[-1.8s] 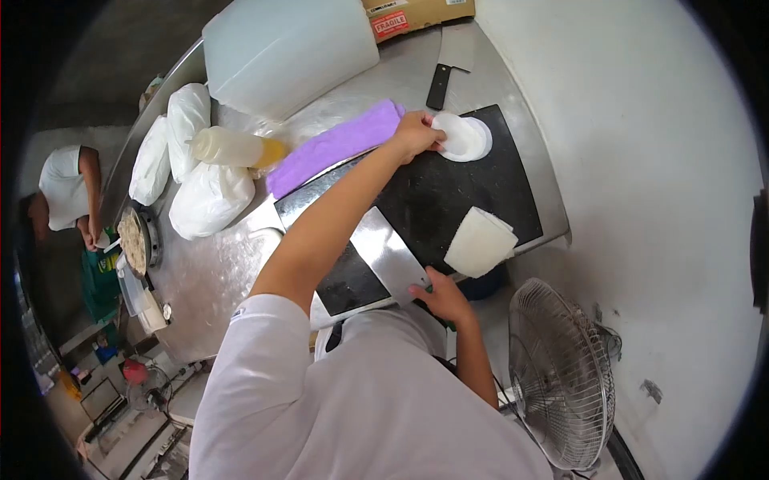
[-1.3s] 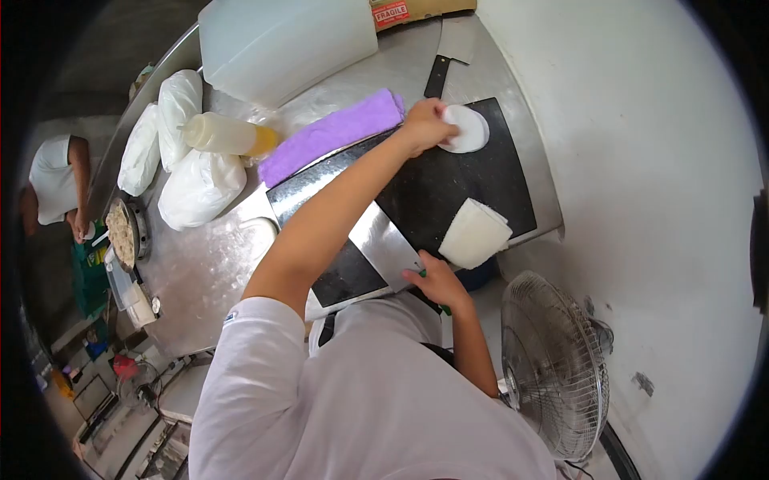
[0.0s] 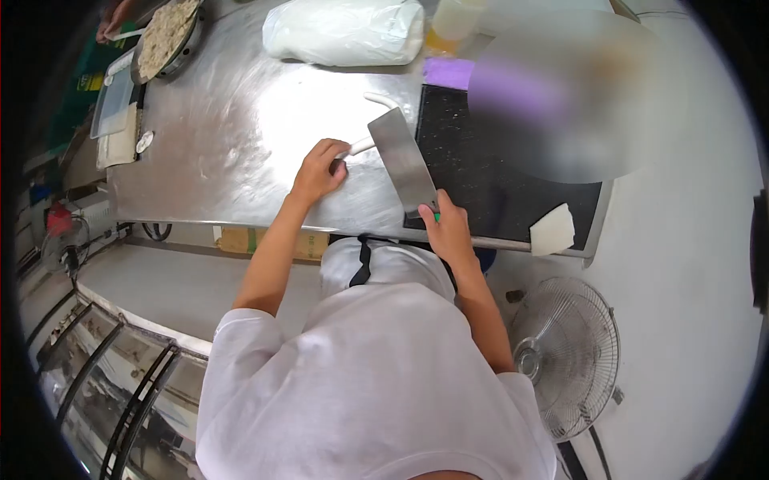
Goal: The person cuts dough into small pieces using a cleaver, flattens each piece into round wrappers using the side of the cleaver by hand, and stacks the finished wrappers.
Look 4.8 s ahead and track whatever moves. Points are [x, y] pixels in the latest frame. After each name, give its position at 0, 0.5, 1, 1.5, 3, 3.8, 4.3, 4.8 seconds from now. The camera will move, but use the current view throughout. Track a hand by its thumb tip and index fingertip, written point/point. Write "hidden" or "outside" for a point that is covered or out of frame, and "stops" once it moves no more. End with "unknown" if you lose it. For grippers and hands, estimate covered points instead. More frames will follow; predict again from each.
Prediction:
green-handled cleaver: [405, 164] [383, 171] [432, 211] [463, 310] [517, 307] [541, 281] [558, 246] [524, 284]
rope of white dough: [387, 103] [398, 108] [400, 115] stops
round white dough wrapper: hidden [349, 146] [375, 136] [461, 219] hidden hidden hidden [464, 215]
left hand: [349, 160]/[348, 148] [350, 150]/[354, 139] [377, 141]/[377, 136] [459, 212]/[473, 207] [489, 255]/[512, 224] [507, 224]/[509, 192] [500, 241]/[510, 202] [540, 193]/[536, 180]
right hand: [422, 208]/[432, 198] [388, 210]/[403, 198] [408, 248]/[421, 245] [447, 316]/[449, 317] [549, 287]/[537, 286] [527, 295]/[513, 292] [539, 254]/[527, 257] [504, 293]/[490, 296]

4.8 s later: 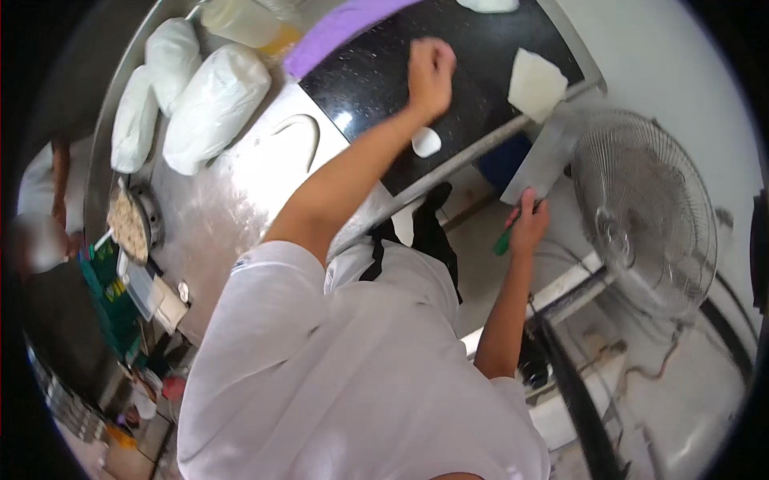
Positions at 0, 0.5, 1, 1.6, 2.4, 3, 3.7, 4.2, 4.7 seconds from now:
green-handled cleaver: [543, 162] [476, 198] [446, 144] [459, 131] [451, 158] [466, 134] [465, 144] [479, 132] [487, 127]
left hand: [468, 67]/[455, 59] [422, 63]/[403, 44] [468, 136]/[475, 88] [478, 136]/[509, 95] [470, 174]/[508, 142] [482, 146]/[509, 99] [481, 156]/[506, 108] [494, 140]/[517, 93] [506, 136]/[523, 80]
right hand: [530, 187]/[521, 198] [467, 232]/[474, 229] [446, 177]/[475, 159] [444, 167]/[478, 152] [433, 190]/[468, 176] [458, 172]/[487, 150] [466, 182]/[490, 158] [473, 169]/[499, 143] [485, 156]/[508, 133]

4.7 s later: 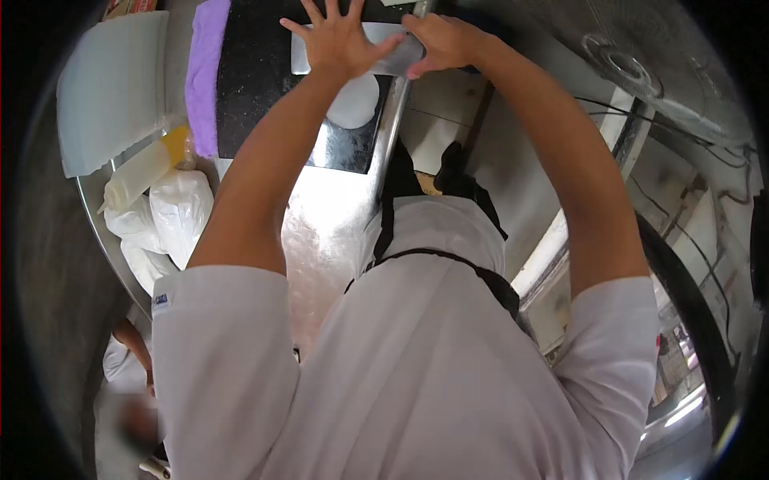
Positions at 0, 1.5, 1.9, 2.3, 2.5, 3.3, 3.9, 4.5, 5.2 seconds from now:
green-handled cleaver: [382, 50] [366, 64] [444, 58] [386, 121] [382, 134] [362, 114] [362, 69] [290, 190] [284, 219]
rope of white dough: [258, 182] [258, 182] [258, 182] [258, 182] [258, 182] [258, 182] [258, 182] [252, 198] [265, 196]
round white dough wrapper: [353, 101] [353, 101] [353, 101] [340, 117] [337, 119] [225, 57] outside stops
left hand: [406, 42]/outside [382, 70]/[389, 5] [341, 77]/[377, 36] [343, 91]/[357, 73] [339, 108]/[354, 90] [225, 63]/[223, 50] [227, 115]/[205, 126] [286, 239]/[274, 236] [279, 231]/[272, 228]
right hand: [406, 76]/[412, 35] [386, 102]/[404, 57] [387, 15]/outside [395, 152]/[404, 123] [400, 174]/[412, 149] [403, 142]/[409, 118] [413, 83]/[410, 68] [333, 183]/[327, 163] [324, 222]/[317, 210]

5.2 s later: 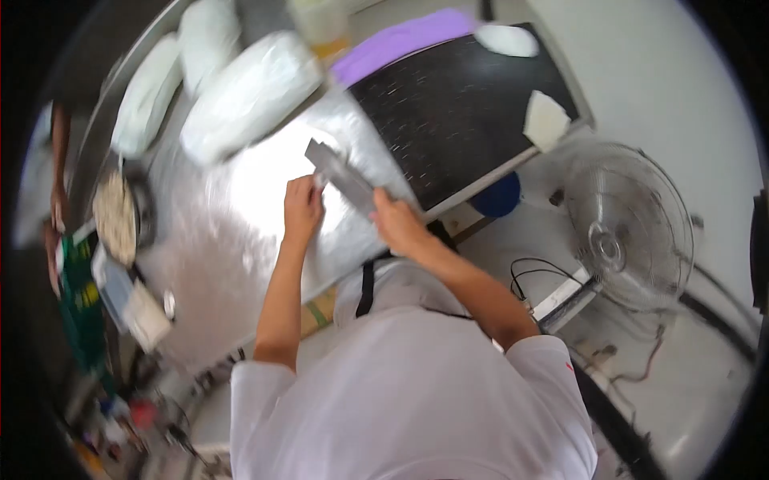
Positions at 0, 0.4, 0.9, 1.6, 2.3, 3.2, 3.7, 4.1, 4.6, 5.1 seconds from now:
green-handled cleaver: [345, 181] [516, 196] [557, 186] [562, 133] [504, 212] [482, 161] [485, 162] [483, 160] [486, 174] [501, 159]
rope of white dough: [336, 151] [344, 134] stops
left hand: [317, 187]/[316, 179] [459, 159]/[467, 157] [482, 165]/[491, 142] [511, 188]/[511, 141] [512, 144]/[505, 103] [497, 171]/[521, 128] [500, 174]/[530, 140] [498, 174]/[531, 141] [498, 189]/[529, 156] [513, 171]/[536, 131]
right hand: [377, 214]/[380, 200] [502, 231]/[510, 228] [547, 212]/[545, 211] [557, 146]/[550, 160] [497, 233]/[499, 235] [471, 199]/[492, 182] [469, 193]/[492, 182] [463, 189]/[489, 180] [468, 206]/[489, 194] [491, 192]/[510, 176]

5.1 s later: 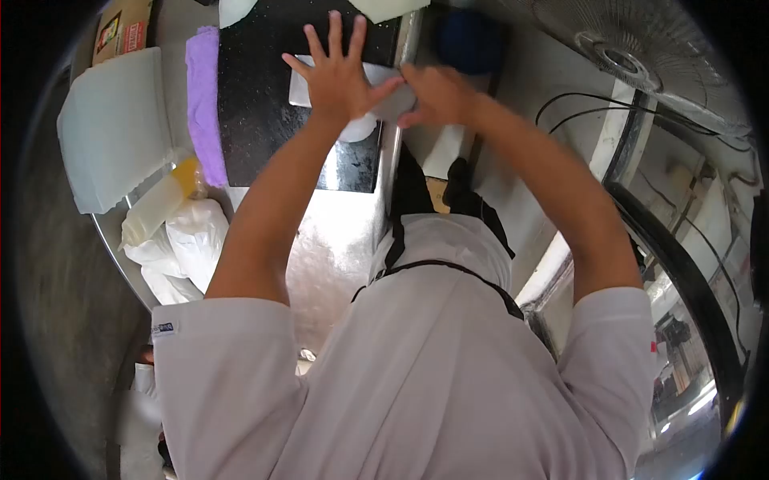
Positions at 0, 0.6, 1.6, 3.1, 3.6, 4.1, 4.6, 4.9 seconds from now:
green-handled cleaver: [373, 88] [367, 73] [368, 101] [388, 114] [406, 167] [353, 193] [341, 123] [340, 111]
round white dough wrapper: [357, 126] [357, 126] [357, 126] [347, 127] [314, 125] [305, 130] outside [226, 22]
left hand: [401, 79]/[365, 19] [394, 60]/[338, 4] [390, 89]/[373, 29] [344, 107]/[353, 99] [302, 117]/[301, 114] [290, 135]/[288, 121] [220, 4]/[214, 0] [207, 31]/[194, 29]
right hand: [402, 125]/[409, 81] [401, 101]/[398, 58] [397, 132]/[404, 87] [395, 147]/[402, 119] [428, 209]/[442, 186] [394, 207]/[390, 184] [385, 123]/[383, 105] [386, 108]/[386, 90]

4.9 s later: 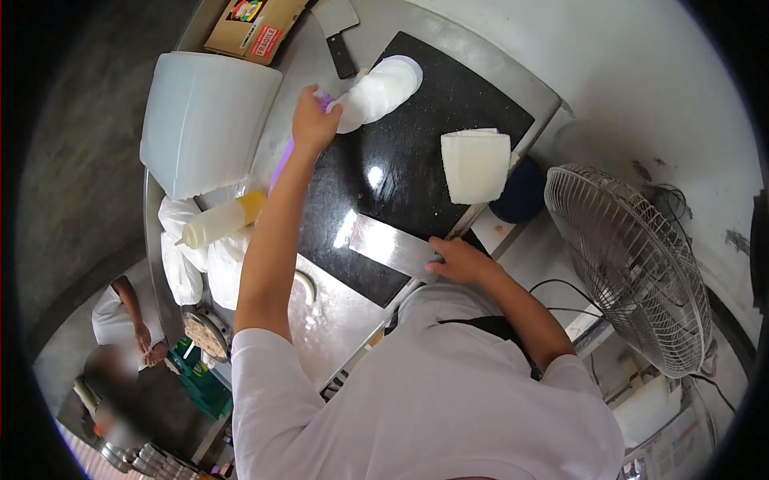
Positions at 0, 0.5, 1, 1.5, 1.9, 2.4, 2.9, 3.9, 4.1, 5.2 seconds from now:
green-handled cleaver: [396, 250] [397, 244] [396, 243] [397, 243] [397, 244] [397, 245] [401, 244] [400, 245] [398, 246] [362, 274]
round white dough wrapper: [351, 110] [349, 111] [352, 111] [352, 108] [370, 97] [345, 115] [355, 107] [370, 116] stops
left hand: [332, 106]/[323, 93] [335, 78]/[343, 62] [334, 106]/[329, 88] [332, 102]/[333, 90] [356, 86]/[358, 72] [329, 114]/[329, 106] [352, 103]/[345, 97] [364, 117]/[354, 117] [349, 105]/[340, 99] [306, 298]/[293, 295]
right hand: [428, 267]/[435, 250] [431, 261]/[436, 245] [430, 261]/[436, 247] [430, 260]/[438, 247] [431, 260]/[436, 248] [431, 260]/[436, 247] [432, 261]/[437, 248] [432, 262]/[437, 246] [433, 263]/[438, 248] [395, 293]/[394, 277]

